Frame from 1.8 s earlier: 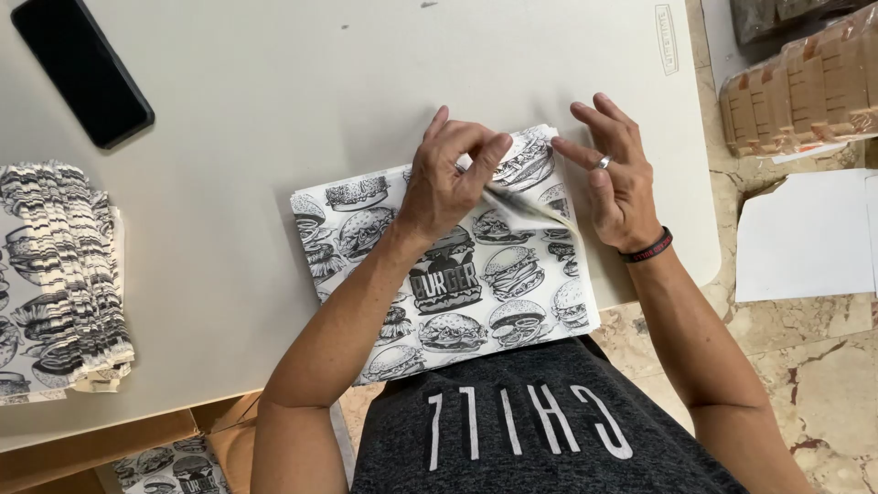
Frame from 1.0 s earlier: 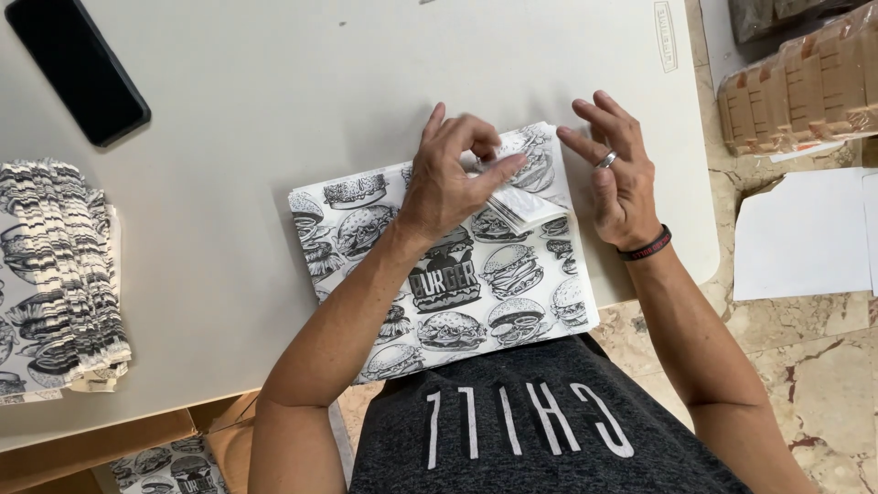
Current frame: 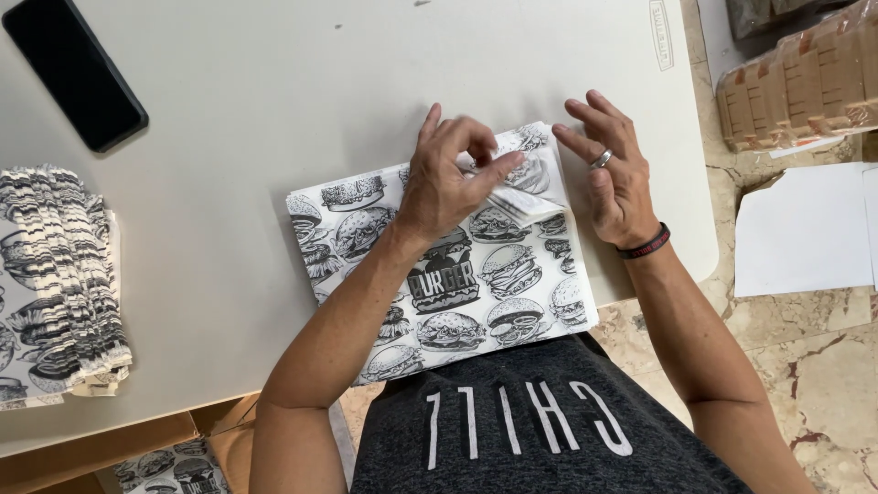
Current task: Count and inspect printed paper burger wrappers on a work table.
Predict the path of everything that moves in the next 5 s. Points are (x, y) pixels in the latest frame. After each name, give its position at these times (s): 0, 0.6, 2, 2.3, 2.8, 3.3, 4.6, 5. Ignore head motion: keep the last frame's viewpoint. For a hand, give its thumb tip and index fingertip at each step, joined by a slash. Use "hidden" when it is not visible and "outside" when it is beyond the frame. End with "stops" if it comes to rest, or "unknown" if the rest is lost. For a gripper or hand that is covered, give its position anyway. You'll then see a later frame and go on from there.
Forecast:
left hand: (522, 159)/(494, 158) (514, 162)/(484, 183) (514, 161)/(485, 179) (515, 162)/(486, 182) (522, 161)/(497, 152) (514, 163)/(484, 182) (524, 178)/(511, 154) (515, 175)/(505, 175)
right hand: (597, 178)/(553, 132) (575, 176)/(539, 146) (576, 177)/(539, 147) (579, 184)/(537, 148) (589, 178)/(546, 142) (567, 186)/(531, 151) (593, 174)/(553, 135) (591, 172)/(552, 136)

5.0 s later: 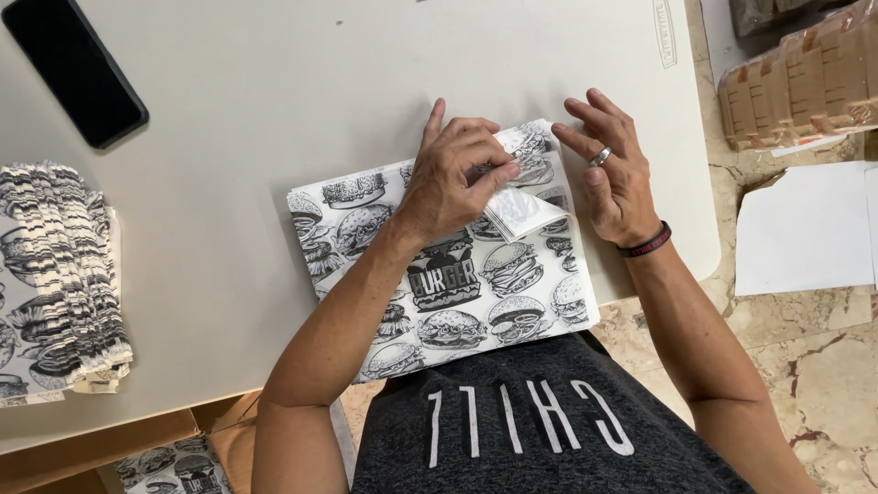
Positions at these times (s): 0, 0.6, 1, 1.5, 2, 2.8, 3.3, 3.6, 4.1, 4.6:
left hand: (517, 173)/(507, 173) (525, 185)/(504, 176) (519, 178)/(507, 174) (518, 176)/(511, 170) (520, 165)/(518, 143) (518, 168)/(492, 180) (518, 171)/(508, 141) (518, 170)/(512, 139) (515, 174)/(516, 166) (487, 184)/(494, 188)
right hand: (594, 170)/(554, 134) (593, 171)/(552, 138) (592, 171)/(552, 139) (550, 183)/(551, 182) (542, 192)/(550, 201) (572, 173)/(534, 141) (552, 163)/(554, 162) (552, 161)/(554, 168) stops

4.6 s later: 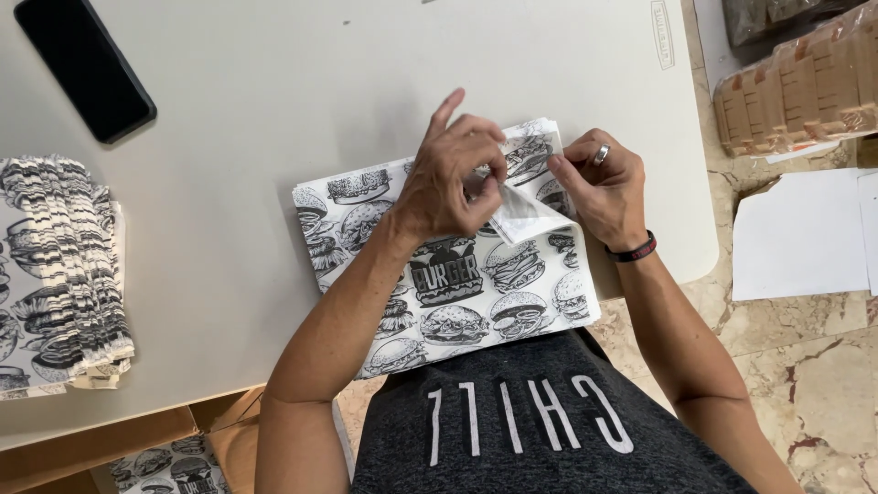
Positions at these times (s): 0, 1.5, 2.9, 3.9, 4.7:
left hand: (492, 178)/(498, 182) (520, 174)/(509, 162) (512, 192)/(497, 202) (516, 181)/(503, 195) (520, 177)/(515, 165)

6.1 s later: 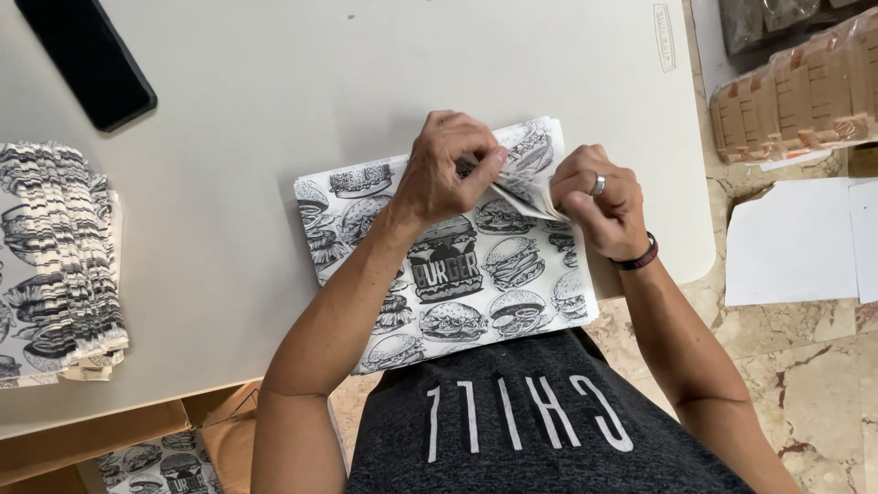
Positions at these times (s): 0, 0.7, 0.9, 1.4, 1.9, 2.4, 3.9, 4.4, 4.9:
left hand: (501, 155)/(488, 175) (503, 162)/(481, 177) (504, 162)/(480, 177) (502, 159)/(480, 174) (506, 158)/(496, 144) (503, 164)/(482, 176) (514, 169)/(508, 135) (508, 179)/(502, 169) (510, 179)/(488, 178)
right hand: (560, 193)/(552, 212) (570, 168)/(539, 135) (578, 176)/(543, 140) (574, 181)/(532, 151) (586, 163)/(551, 129) (569, 179)/(533, 148) (537, 167)/(549, 178) (539, 173)/(557, 180) (546, 165)/(555, 175)

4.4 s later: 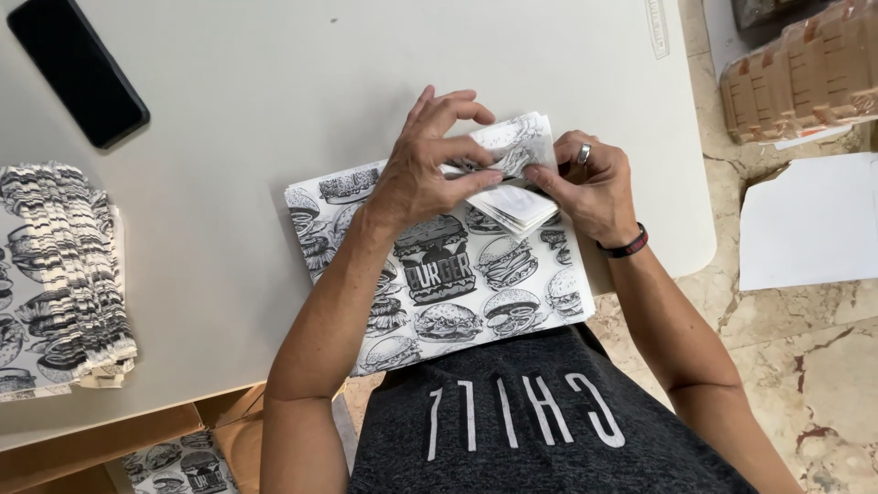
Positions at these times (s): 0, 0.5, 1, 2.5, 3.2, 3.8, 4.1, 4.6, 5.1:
left hand: (497, 179)/(490, 170) (497, 179)/(476, 180) (466, 183)/(484, 184) (502, 170)/(479, 172) (498, 163)/(472, 174) (501, 155)/(471, 177) (501, 158)/(471, 174) (506, 162)/(482, 165) (501, 158)/(470, 172)
right hand: (528, 172)/(547, 178) (535, 162)/(545, 173) (552, 160)/(555, 176) (582, 168)/(537, 131) (560, 165)/(525, 139) (570, 161)/(535, 135) (562, 169)/(525, 140) (584, 162)/(541, 128) (563, 169)/(527, 141)

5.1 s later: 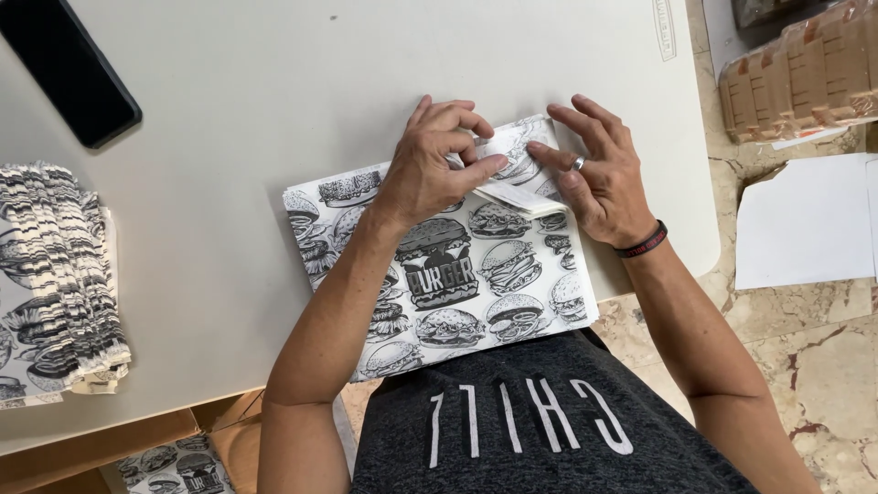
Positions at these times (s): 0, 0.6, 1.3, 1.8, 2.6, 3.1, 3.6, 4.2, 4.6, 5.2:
left hand: (503, 163)/(471, 177) (500, 159)/(467, 178) (505, 162)/(488, 136) (497, 172)/(475, 177) (505, 158)/(485, 158) (497, 164)/(472, 176) (502, 171)/(480, 176) (501, 168)/(473, 179) (505, 164)/(488, 148) (500, 163)/(471, 177)
right hand: (567, 176)/(530, 146) (573, 169)/(537, 137) (594, 164)/(547, 127) (565, 168)/(531, 146) (570, 163)/(537, 139) (567, 171)/(526, 144) (603, 156)/(550, 132) (565, 173)/(531, 147) (599, 155)/(551, 134) (569, 168)/(531, 145)

